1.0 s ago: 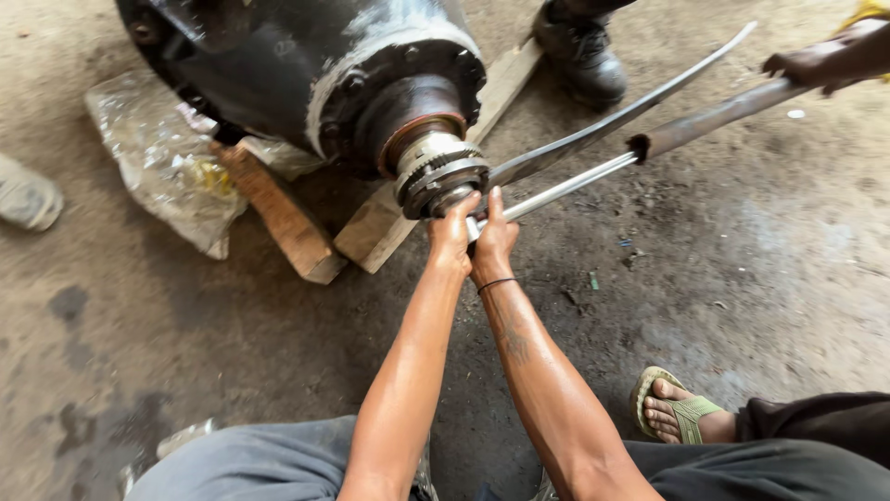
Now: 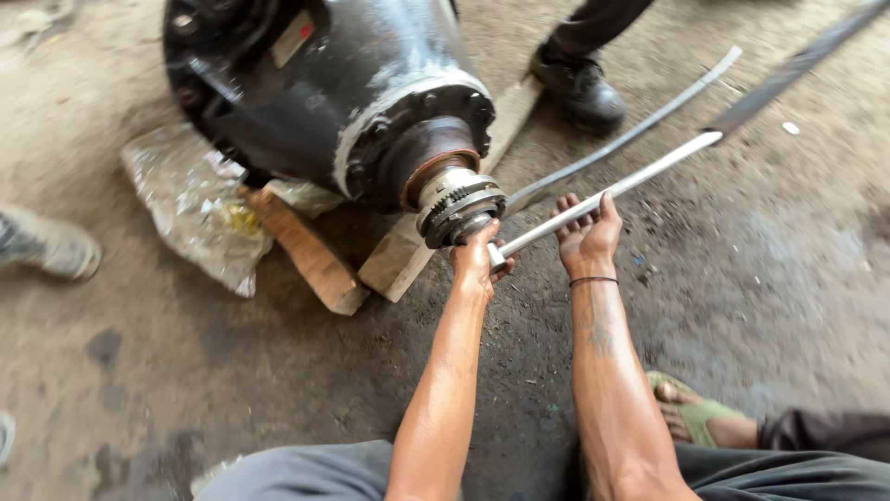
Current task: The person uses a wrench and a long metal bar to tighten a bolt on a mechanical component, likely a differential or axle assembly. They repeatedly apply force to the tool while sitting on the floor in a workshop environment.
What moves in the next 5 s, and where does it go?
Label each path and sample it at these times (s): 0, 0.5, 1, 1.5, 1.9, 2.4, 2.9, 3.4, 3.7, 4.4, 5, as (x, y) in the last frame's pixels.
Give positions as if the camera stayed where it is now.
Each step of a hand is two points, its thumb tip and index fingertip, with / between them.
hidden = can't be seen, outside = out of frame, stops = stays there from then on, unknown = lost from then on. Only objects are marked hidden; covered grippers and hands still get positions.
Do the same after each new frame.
long steel socket wrench: (619, 188) (635, 183) (586, 136) (629, 120) (633, 103) (629, 106) (598, 147) (595, 154) (594, 159) (595, 163) (598, 168)
left hand: (496, 219)/(496, 226) (503, 242)/(504, 248) (494, 226)/(502, 228) (501, 225)/(499, 232) (492, 230)/(496, 230) (492, 229)/(498, 229) (494, 231)/(498, 229) (494, 231)/(499, 229) (495, 230)/(498, 229) (500, 231)/(498, 232) (502, 231)/(497, 230)
right hand: (616, 195)/(585, 199) (640, 184)/(600, 201) (572, 148)/(544, 162) (588, 152)/(568, 165) (526, 178)/(518, 194) (529, 166)/(519, 187) (528, 167)/(521, 184) (530, 166)/(523, 184) (531, 167)/(524, 183) (538, 173)/(543, 177) (544, 184)/(575, 179)

